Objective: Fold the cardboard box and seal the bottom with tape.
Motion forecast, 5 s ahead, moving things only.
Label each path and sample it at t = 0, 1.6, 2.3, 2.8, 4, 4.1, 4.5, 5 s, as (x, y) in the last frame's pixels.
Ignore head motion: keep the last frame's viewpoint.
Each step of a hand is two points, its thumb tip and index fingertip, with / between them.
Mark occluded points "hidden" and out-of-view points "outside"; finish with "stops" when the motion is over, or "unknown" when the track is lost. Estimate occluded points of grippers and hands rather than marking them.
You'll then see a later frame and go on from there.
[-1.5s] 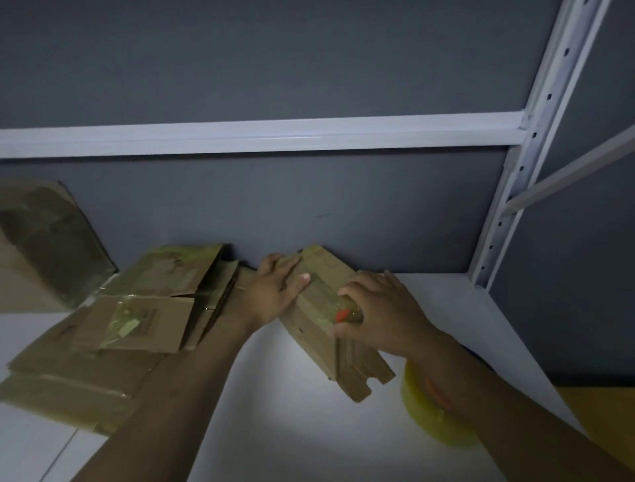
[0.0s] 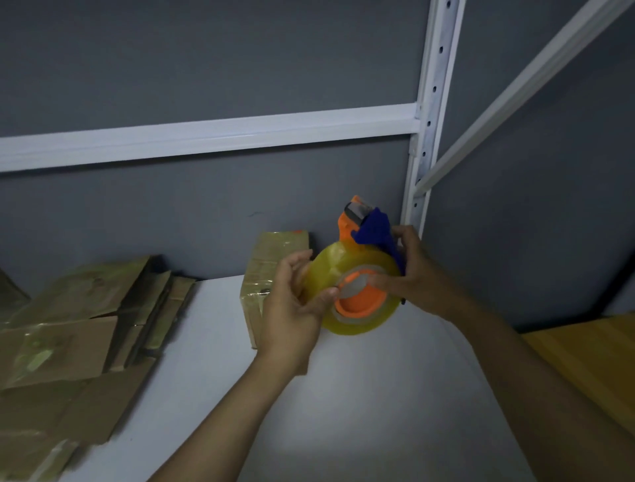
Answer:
plain brown cardboard box with notched flaps: (270, 283) (270, 283) (256, 296) (266, 296) (282, 302) (282, 300) (284, 300) (268, 303)
blue and orange tape dispenser with tape roll: (357, 273) (362, 297) (339, 310) (351, 323) (375, 339) stops
left hand: (337, 289)/(320, 256) (227, 280)/(228, 292) (254, 293)/(240, 266) (283, 338)/(275, 279) (276, 275)/(267, 255) (268, 276)/(267, 260) (273, 282)/(270, 267) (267, 277)/(257, 264)
right hand: (362, 279)/(375, 235) (345, 301)/(331, 264) (323, 310)/(307, 260) (338, 326)/(326, 270) (366, 322)/(359, 308) (366, 326)/(364, 319) (305, 275)/(295, 286) (292, 281)/(292, 265)

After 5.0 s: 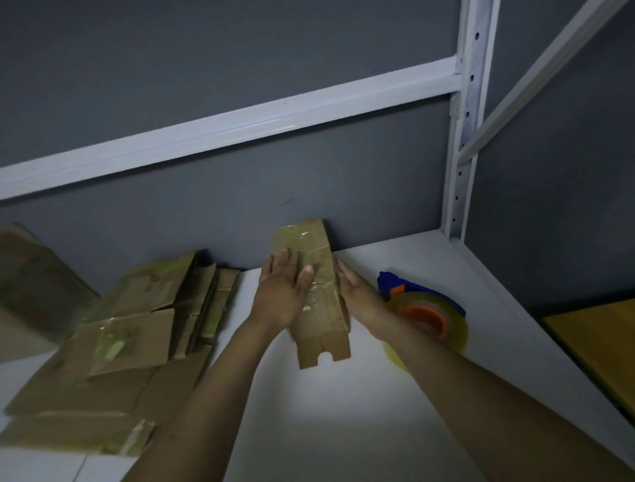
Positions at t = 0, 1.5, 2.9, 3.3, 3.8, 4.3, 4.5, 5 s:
plain brown cardboard box with notched flaps: (313, 288) (307, 287) (292, 302) (294, 298) (292, 302) (288, 291) (296, 296) (300, 289)
left hand: (309, 263)/(297, 251) (304, 289)/(287, 280) (296, 302)/(272, 280) (282, 310)/(225, 257) (283, 314)/(242, 284) (243, 282)/(240, 275) (227, 270)/(236, 281) (266, 335)/(257, 316)
right hand: (333, 265)/(332, 249) (305, 282)/(319, 271) (287, 281)/(286, 260) (310, 268)/(323, 235) (324, 265)/(325, 280) (324, 258)/(331, 266) (327, 247)/(338, 264) (333, 280)/(342, 286)

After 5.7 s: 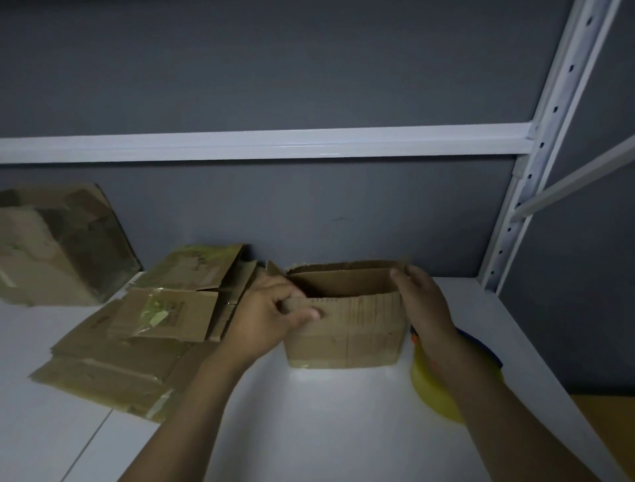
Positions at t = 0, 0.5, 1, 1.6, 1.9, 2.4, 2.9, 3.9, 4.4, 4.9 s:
plain brown cardboard box with notched flaps: (345, 318) (338, 312) (334, 313) (314, 266) (197, 280) outside outside outside outside outside
left hand: (317, 308)/(309, 308) (307, 246)/(283, 236) (329, 312)/(303, 268) (285, 275)/(250, 240) (66, 312)/(40, 263) outside outside outside outside (98, 315)/(109, 302)
right hand: (397, 265)/(396, 265) (390, 271)/(388, 253) (365, 313)/(382, 261) (352, 258)/(361, 236) (159, 287)/(186, 256) outside outside outside outside (143, 339)/(160, 300)

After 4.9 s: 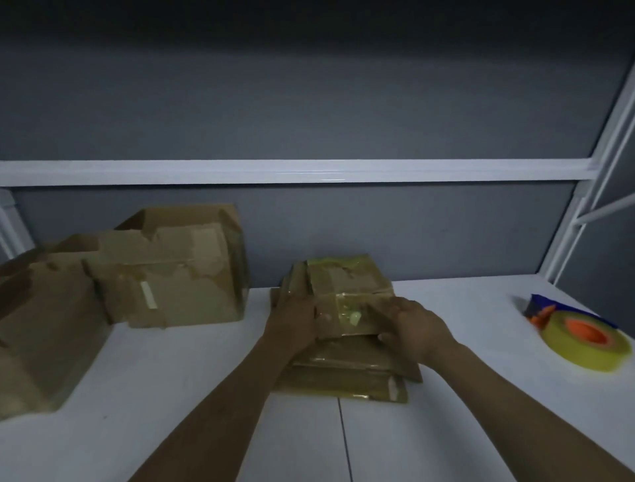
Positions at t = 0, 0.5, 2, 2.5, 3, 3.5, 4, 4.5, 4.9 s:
small cardboard box with yellow tape and label: (347, 295) (351, 295) (459, 307) (458, 305) (476, 304) (491, 299) (497, 300) stops
flattened cardboard box with yellow shipping label: hidden hidden (388, 288) (366, 292) stops
left hand: (331, 315)/(321, 306) (338, 293)/(325, 296) (361, 279)/(354, 265) (415, 260)/(405, 260) (455, 276)/(439, 267) (440, 272)/(440, 252) (484, 281)/(455, 263) (474, 280)/(442, 258) (468, 281)/(435, 256)
right hand: (377, 332)/(372, 300) (375, 329)/(366, 308) (452, 264)/(438, 262) (449, 268)/(437, 260) (488, 276)/(481, 272) (526, 279)/(514, 286) (505, 289)/(511, 280) (511, 269)/(498, 259) (515, 312)/(489, 277)

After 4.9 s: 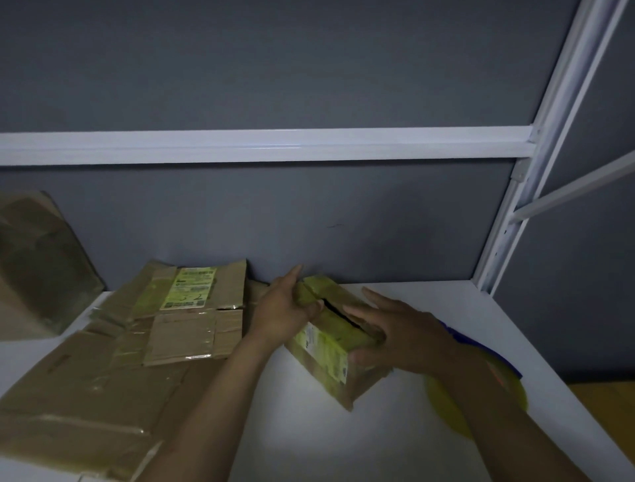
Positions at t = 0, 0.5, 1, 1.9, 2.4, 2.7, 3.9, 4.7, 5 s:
blue and orange tape dispenser with tape roll: (478, 383) (478, 383) (473, 384) (407, 290) (382, 295) (382, 295) (383, 298) (365, 301) (369, 300)
small cardboard box with yellow tape and label: (337, 343) (348, 337) (354, 335) (351, 347) (343, 343) (343, 343) (343, 343) (341, 343) (350, 344)
left hand: (324, 302)/(298, 263) (348, 323)/(322, 300) (355, 343)/(343, 307) (361, 355)/(339, 303) (329, 253)/(338, 267) (320, 258)/(326, 265) (296, 288)/(303, 310) (326, 320)/(310, 293) (342, 349)/(324, 281)
right hand: (347, 360)/(340, 300) (360, 330)/(357, 301) (455, 346)/(465, 318) (411, 278)/(429, 259) (380, 293)/(395, 268) (386, 296)/(376, 251) (373, 291)/(347, 267) (360, 293)/(334, 273) (345, 298)/(330, 278)

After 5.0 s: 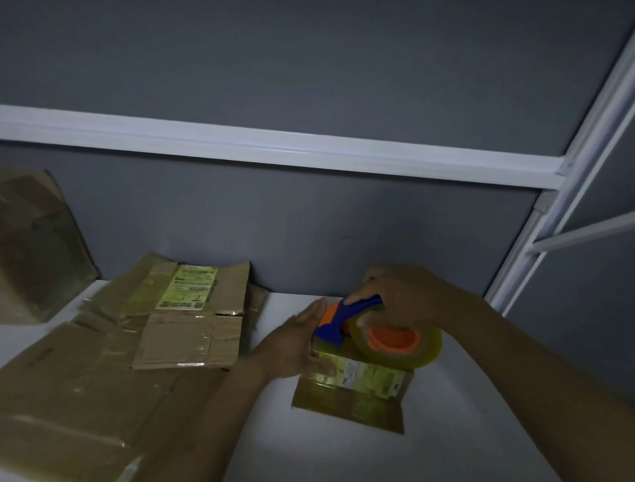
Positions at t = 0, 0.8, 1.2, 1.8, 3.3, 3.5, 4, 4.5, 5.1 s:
blue and orange tape dispenser with tape roll: (387, 331) (448, 346) (448, 349) (456, 384) (500, 409) (490, 420) (495, 418) stops
small cardboard box with yellow tape and label: (357, 372) (369, 367) (374, 367) (395, 358) (393, 388) (391, 388) (367, 392) (348, 389) (327, 389)
left hand: (343, 372)/(330, 295) (342, 366)/(344, 302) (378, 367)/(353, 342) (409, 387)/(393, 317) (400, 393)/(391, 327) (398, 393)/(391, 328) (370, 414)/(379, 342) (370, 408)/(373, 337) (305, 400)/(313, 324)
right hand: (354, 319)/(339, 295) (427, 340)/(403, 313) (416, 338)/(401, 315) (438, 371)/(424, 337) (503, 366)/(491, 358) (489, 368)/(479, 374) (392, 359)/(392, 368) (383, 362)/(360, 357) (370, 364)/(376, 390)

